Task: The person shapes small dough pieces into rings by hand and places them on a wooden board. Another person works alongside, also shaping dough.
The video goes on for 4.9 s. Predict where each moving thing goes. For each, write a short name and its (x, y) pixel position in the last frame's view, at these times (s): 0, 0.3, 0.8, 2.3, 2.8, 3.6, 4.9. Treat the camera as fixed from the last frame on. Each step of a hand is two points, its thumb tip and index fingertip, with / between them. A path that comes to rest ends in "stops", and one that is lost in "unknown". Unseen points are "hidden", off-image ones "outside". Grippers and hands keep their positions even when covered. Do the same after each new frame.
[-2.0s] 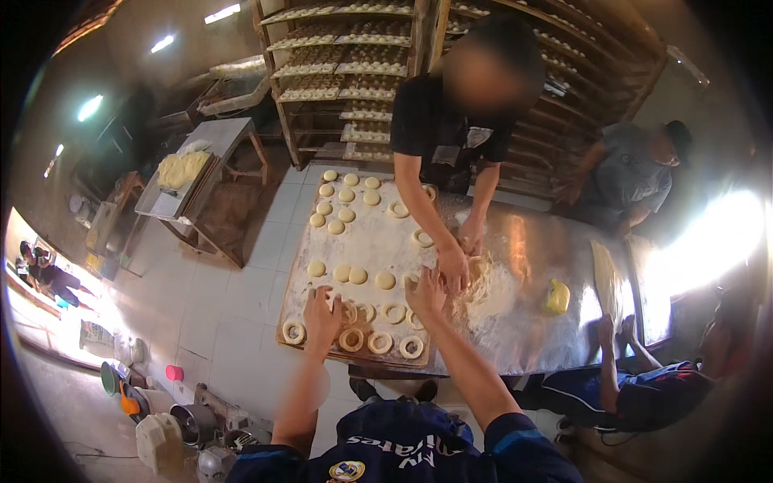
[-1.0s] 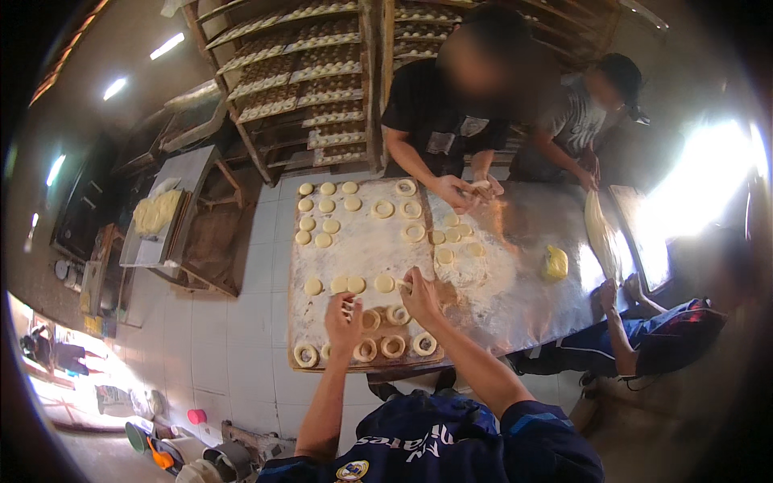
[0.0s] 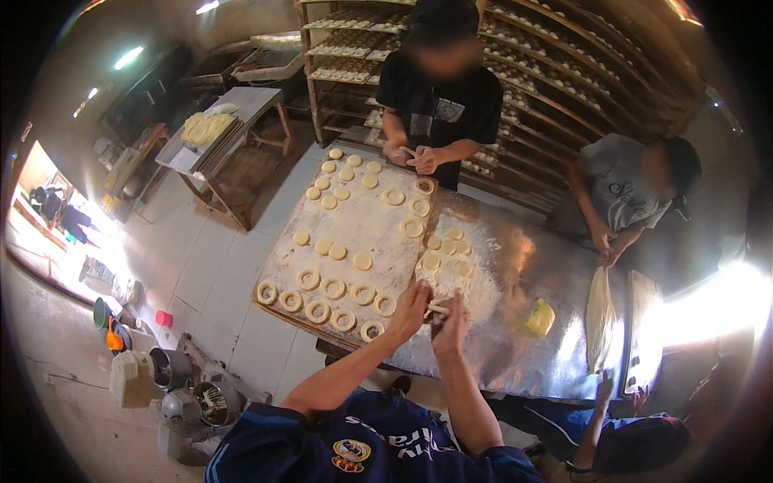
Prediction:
small dough piece: (437, 309) (396, 301) (304, 272) (286, 266) stops
small dough piece: (362, 261) (362, 261) (362, 261) (442, 316) (468, 324) (418, 310) (396, 274)
small dough piece: (338, 251) (338, 251) (338, 251) (338, 251) (338, 251) hidden (422, 317)
left hand: (426, 288)/(432, 294) (379, 279)/(387, 293) (303, 272)/(303, 263) (442, 317)/(440, 314) (454, 310)/(460, 310) (416, 304)/(412, 307) (423, 319)/(423, 308)
right hand: (461, 294)/(442, 305) (414, 287)/(399, 298) (310, 269)/(311, 273) (446, 324)/(453, 324) (491, 307)/(474, 321) (434, 307)/(415, 318) (424, 330)/(427, 320)

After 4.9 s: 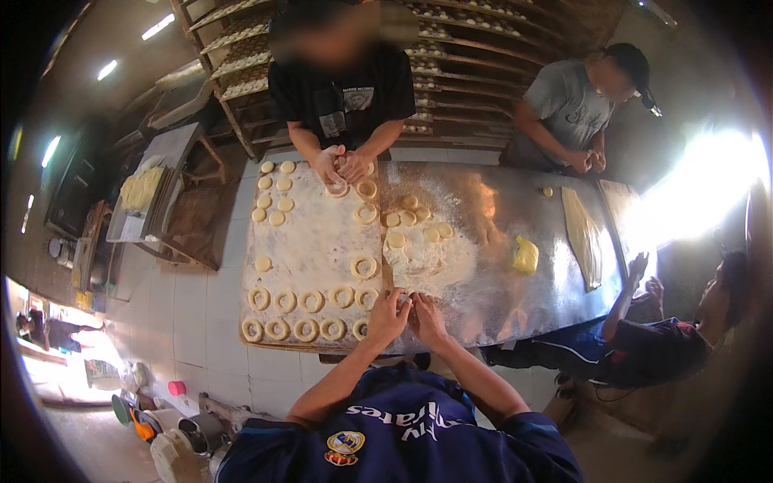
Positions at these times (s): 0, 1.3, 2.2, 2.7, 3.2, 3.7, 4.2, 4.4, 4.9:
small dough piece: (407, 298) (437, 281) (364, 289) (336, 272) stops
small dough piece: hidden hidden (438, 298) (438, 298) (444, 298) (426, 278) (416, 284) (398, 284) (336, 286)
left hand: (409, 301)/(404, 289) (434, 276)/(437, 273) (357, 284)/(357, 287) (327, 265)/(324, 258) (365, 274)/(361, 270) (428, 281)/(421, 276) (399, 270)/(404, 273) (376, 271)/(384, 278) (338, 283)/(335, 287)
right hand: (414, 309)/(413, 299) (453, 270)/(449, 282) (377, 275)/(366, 290) (377, 265)/(382, 260) (439, 302)/(445, 294) (432, 278)/(438, 277) (427, 260)/(418, 279) (414, 259)/(399, 275) (347, 274)/(343, 289)

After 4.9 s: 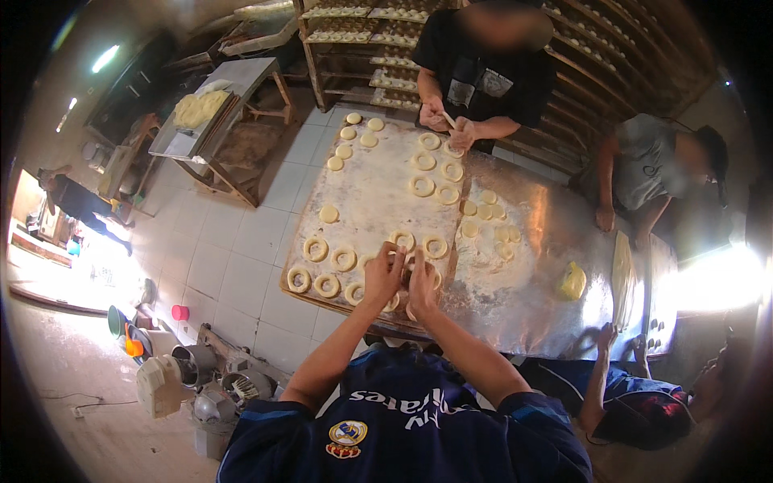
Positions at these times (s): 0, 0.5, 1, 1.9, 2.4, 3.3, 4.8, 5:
small dough piece: (405, 257) (369, 233) stops
small dough piece: (329, 214) (329, 214) (329, 214) (469, 250) (449, 268) (347, 229) (341, 224) (341, 224)
left hand: (405, 254)/(399, 257) (363, 230)/(361, 221) (316, 238)/(312, 231) (469, 250)/(474, 245) (429, 244)/(434, 256) (332, 225)/(332, 215) (503, 260)/(501, 255) (490, 248)/(497, 254)
right hand: (417, 248)/(406, 261) (418, 235)/(423, 230) (331, 213)/(338, 205) (490, 250)/(480, 259) (472, 248)/(454, 265) (373, 220)/(379, 214) (512, 261)/(509, 264) (518, 249)/(503, 258)

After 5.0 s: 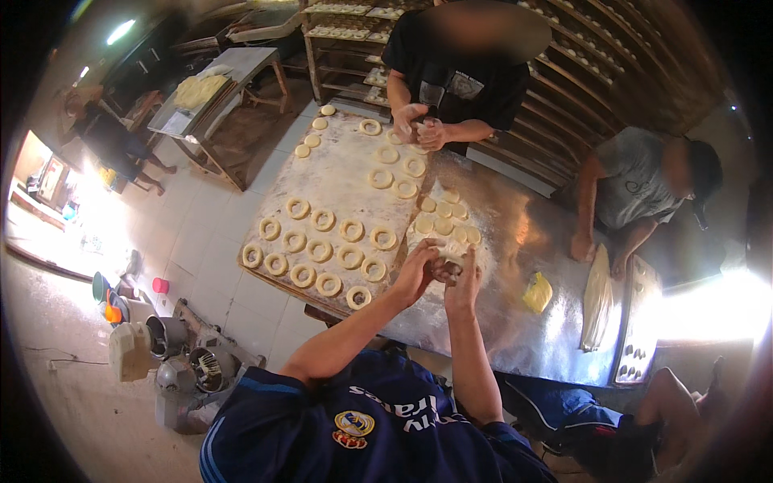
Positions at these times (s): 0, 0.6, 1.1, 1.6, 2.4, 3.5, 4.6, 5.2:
small dough piece: (451, 264) (354, 245) (281, 203) (278, 197) stops
small dough piece: hidden hidden hidden (447, 249) (442, 258) (406, 237) (394, 212) (394, 212)
small dough piece: hidden hidden hidden hidden hidden hidden (432, 253) (450, 269)
left hand: (436, 244)/(444, 251) (349, 233)/(351, 236) (274, 198)/(272, 192) (275, 191)/(274, 186) (442, 260)/(441, 258) (405, 236)/(405, 231) (431, 252)/(431, 252) (442, 249)/(444, 254)
right hand: (470, 249)/(454, 257) (371, 224)/(359, 239) (306, 196)/(314, 191) (441, 252)/(446, 249) (447, 266)/(453, 266) (415, 234)/(410, 245) (435, 260)/(443, 259) (476, 255)/(455, 266)

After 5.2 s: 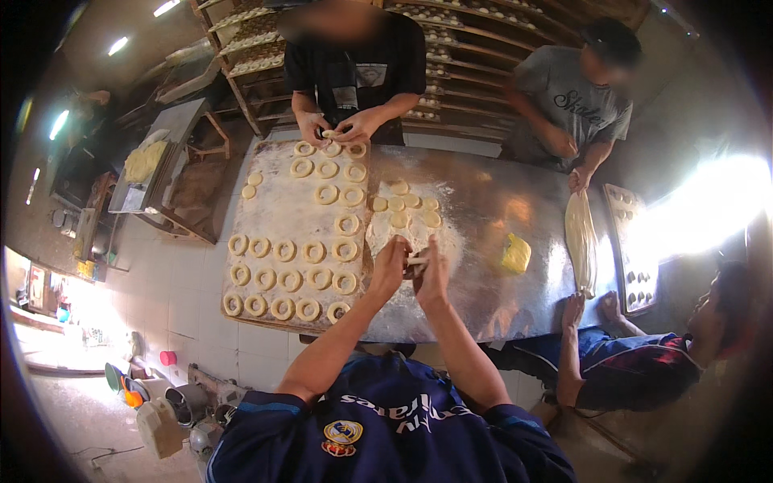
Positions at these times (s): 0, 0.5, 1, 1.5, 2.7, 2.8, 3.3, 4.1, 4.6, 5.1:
small dough piece: (415, 260) (377, 256) (329, 215) (325, 222) stops
small dough piece: (431, 219) (431, 219) (431, 219) (440, 220) (408, 253) (399, 256) (320, 239) (294, 224) stops
small dough piece: hidden hidden hidden hidden hidden hidden hidden hidden (441, 203) (427, 252)
left hand: (402, 243)/(406, 248) (355, 239)/(367, 250) (322, 217)/(321, 208) (319, 219)/(315, 209) (388, 238)/(397, 240) (396, 237)/(390, 238) (319, 236)/(315, 227) (283, 224)/(281, 217) (323, 242)/(322, 238) (428, 253)/(424, 248)
right hand: (436, 238)/(420, 256) (392, 239)/(379, 254) (336, 217)/(340, 207) (441, 222)/(453, 216) (436, 232)/(416, 244) (406, 238)/(388, 252) (328, 228)/(330, 234) (412, 246)/(416, 243) (432, 208)/(439, 195) (433, 256)/(442, 257)

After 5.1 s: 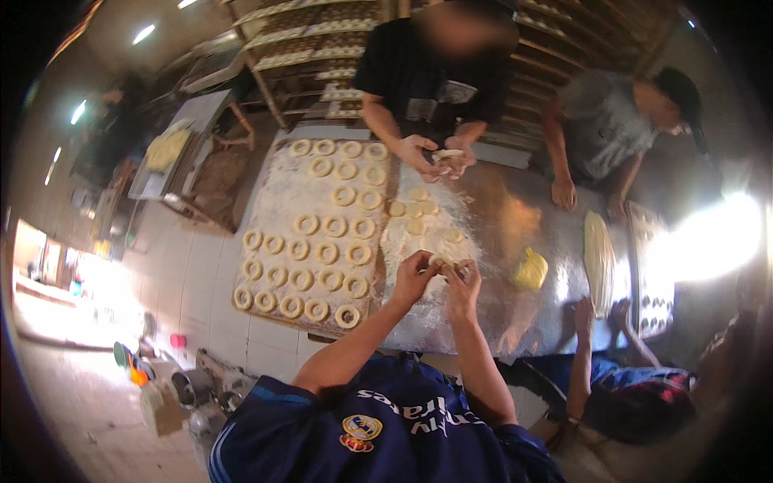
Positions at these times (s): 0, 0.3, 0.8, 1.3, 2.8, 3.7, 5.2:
small dough piece: (440, 262) (444, 264) (387, 255) (320, 244) (285, 218) stops
small dough piece: (452, 235) (452, 235) (452, 235) (452, 235) (438, 258) (377, 252) (264, 214)
left hand: (440, 264)/(438, 258) (440, 260)/(441, 255) (368, 240)/(376, 251) (318, 237)/(319, 237) (431, 263)/(431, 257) (348, 233)/(356, 246) (272, 209)/(272, 203)
right hand: (447, 267)/(455, 268) (449, 257)/(450, 261) (410, 236)/(391, 247) (344, 226)/(336, 235) (441, 261)/(447, 261) (386, 230)/(372, 244) (423, 231)/(429, 223)

